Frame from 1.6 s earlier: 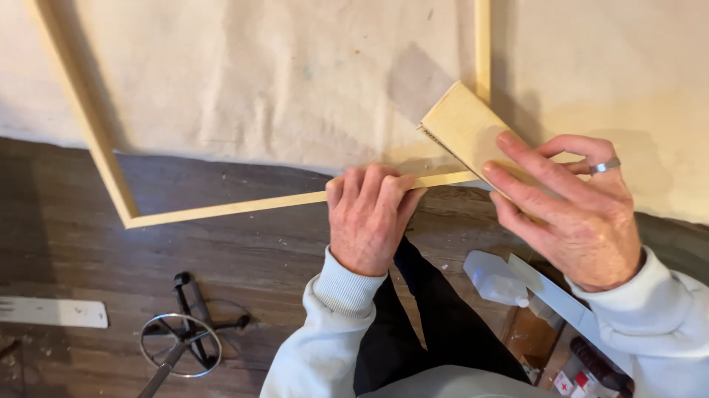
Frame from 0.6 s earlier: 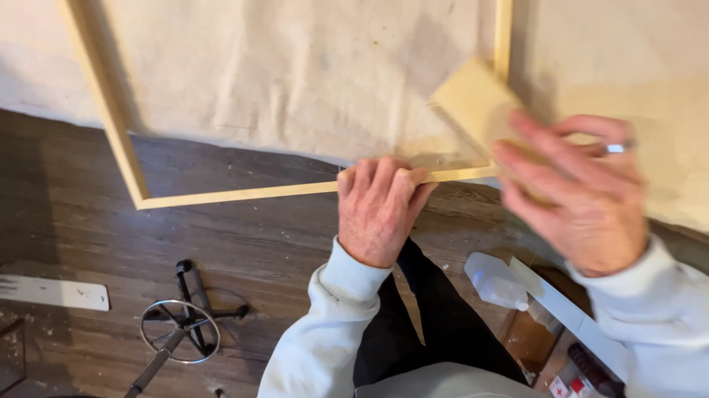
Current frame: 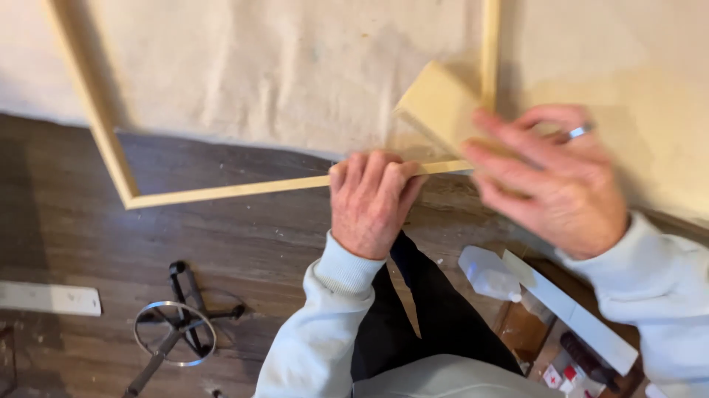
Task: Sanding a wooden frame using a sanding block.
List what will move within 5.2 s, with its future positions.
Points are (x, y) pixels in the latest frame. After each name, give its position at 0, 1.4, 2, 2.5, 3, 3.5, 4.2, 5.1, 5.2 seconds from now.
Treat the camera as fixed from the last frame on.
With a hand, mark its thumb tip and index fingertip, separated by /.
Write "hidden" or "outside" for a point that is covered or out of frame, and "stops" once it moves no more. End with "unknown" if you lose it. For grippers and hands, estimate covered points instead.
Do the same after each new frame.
light wooden rectangular frame: (301, 184) (299, 181) (299, 180) (300, 179) (303, 185) (307, 177) (340, 163) (298, 198) (291, 187)
tan sanding block: (476, 133) (512, 109) (514, 120) (500, 157) (462, 156) (497, 123) (606, 282) (597, 299) (608, 295)
left hand: (421, 170)/(410, 166) (419, 166)/(411, 166) (419, 166)/(408, 166) (422, 166)/(401, 168) (423, 165)/(402, 170) (425, 164)/(406, 168) (445, 191)/(455, 175) outside outside
right hand: (494, 167)/(472, 150) (495, 147)/(492, 132) (499, 156)/(494, 140) (487, 188)/(484, 165) (475, 184)/(458, 159) (494, 163)/(490, 149) (593, 317)/(597, 307) (590, 323)/(609, 312) (601, 324)/(623, 312)

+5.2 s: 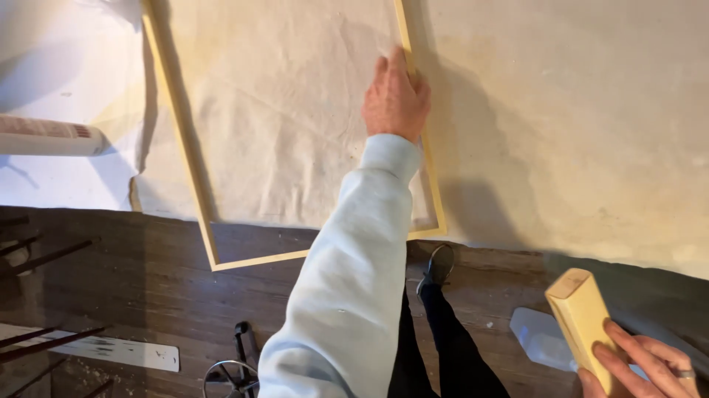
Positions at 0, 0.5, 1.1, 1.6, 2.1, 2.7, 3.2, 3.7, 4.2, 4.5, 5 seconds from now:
light wooden rectangular frame: (304, 253) (420, 270) (290, 235) (299, 230) (301, 230) (306, 227) (305, 229) (300, 230) (301, 228) (301, 230) (307, 228)
tan sanding block: (587, 334) (660, 331) (503, 264) (479, 224) (465, 219) (466, 219) (471, 224) (462, 234) (448, 240) (458, 237) (442, 236)
left hand: (421, 89)/(406, 66) (392, 285)/(404, 272) (355, 240)/(355, 226) (390, 230)/(387, 224) stops
right hand: (588, 363)/(599, 349) (640, 358)/(668, 334) (504, 294)/(507, 275) (473, 248)/(470, 232) (461, 236)/(448, 227) (457, 239)/(446, 227) (464, 242)/(444, 231) (455, 250)/(443, 236) (451, 255)/(436, 242) (454, 251)/(441, 237) (448, 251)/(431, 237)

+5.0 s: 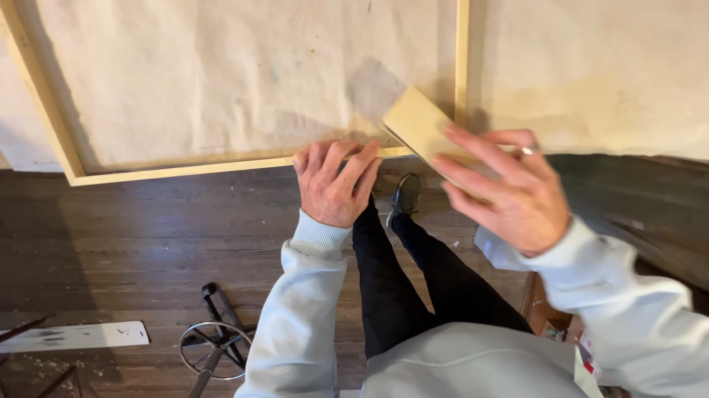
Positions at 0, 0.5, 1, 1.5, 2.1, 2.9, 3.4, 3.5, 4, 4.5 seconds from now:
tan sanding block: (449, 149) (447, 134) (467, 125) (487, 127) (467, 115) (475, 120) (479, 136) (461, 113) (486, 131) (478, 152)
right hand: (455, 169)/(437, 151) (449, 159)/(437, 135) (457, 159)/(454, 141) (469, 154)/(456, 136) (458, 150)/(451, 134) (464, 152)/(451, 134) (460, 158)/(454, 137) (444, 147)/(447, 124) (470, 161)/(459, 145) (468, 169)/(455, 153)

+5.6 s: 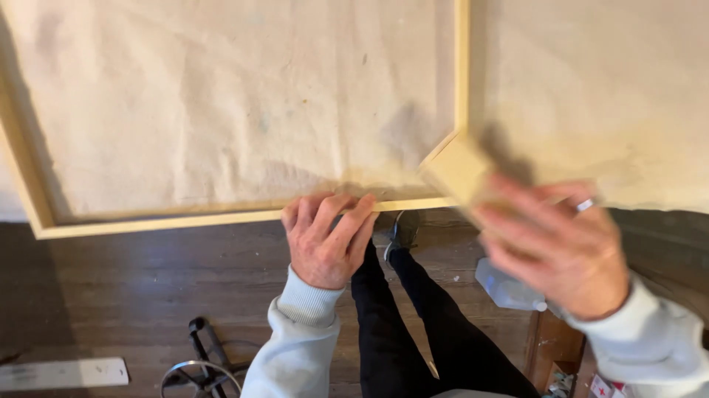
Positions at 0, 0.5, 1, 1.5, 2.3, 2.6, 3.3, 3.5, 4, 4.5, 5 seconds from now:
tan sanding block: (491, 205) (465, 200) (453, 199) (467, 187) (481, 170) (477, 173) (471, 217) (457, 188) (478, 168) (495, 192) (471, 210)
right hand: (483, 219)/(466, 219) (464, 227)/(450, 207) (453, 213)/(445, 195) (456, 216)/(453, 195) (477, 195)/(462, 190) (473, 204)/(461, 193) (470, 232)/(454, 216) (462, 213)/(451, 197) (472, 204)/(459, 187) (498, 204)/(497, 214) (465, 229)/(456, 210)

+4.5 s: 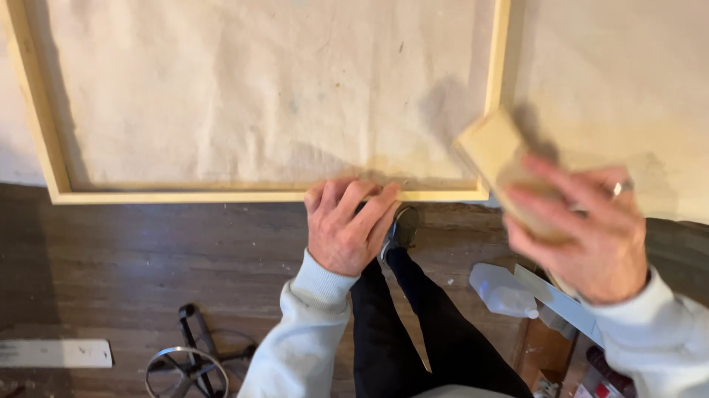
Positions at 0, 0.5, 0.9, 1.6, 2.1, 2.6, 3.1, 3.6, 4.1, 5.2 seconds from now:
tan sanding block: (521, 188) (495, 204) (509, 167) (473, 189) (518, 167) (502, 203) (479, 201) (484, 170) (513, 178) (491, 204)
right hand: (523, 201)/(521, 210) (486, 224)/(482, 203) (488, 198)/(492, 180) (475, 211)/(467, 187) (499, 194)/(493, 177) (488, 216)/(481, 195) (480, 222)/(470, 202) (476, 199)/(473, 173) (498, 193)/(497, 199) (494, 224)/(484, 204)

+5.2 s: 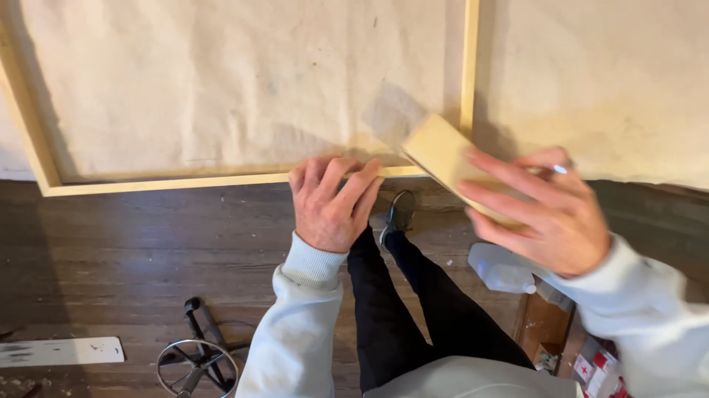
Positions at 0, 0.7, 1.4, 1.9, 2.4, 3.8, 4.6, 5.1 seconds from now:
light wooden rectangular frame: (257, 179) (260, 178) (261, 180) (261, 180) (261, 175) (278, 174) (291, 176) (272, 177)
tan sanding block: (471, 180) (487, 142) (467, 187) (455, 173) (483, 138) (552, 250) (563, 288) (514, 179)
left hand: (377, 175)/(377, 162) (378, 175)/(377, 162) (377, 177)/(379, 161) (376, 174)/(377, 160) (376, 174)/(378, 159) (390, 182)/(390, 161) (442, 192)/(464, 161) (411, 184)/(418, 165)
right hand: (476, 200)/(463, 180) (481, 177)/(471, 159) (469, 204)/(456, 185) (464, 195)/(449, 175) (472, 175)/(464, 152) (547, 279)/(551, 258) (573, 328)/(577, 285) (513, 218)/(522, 189)

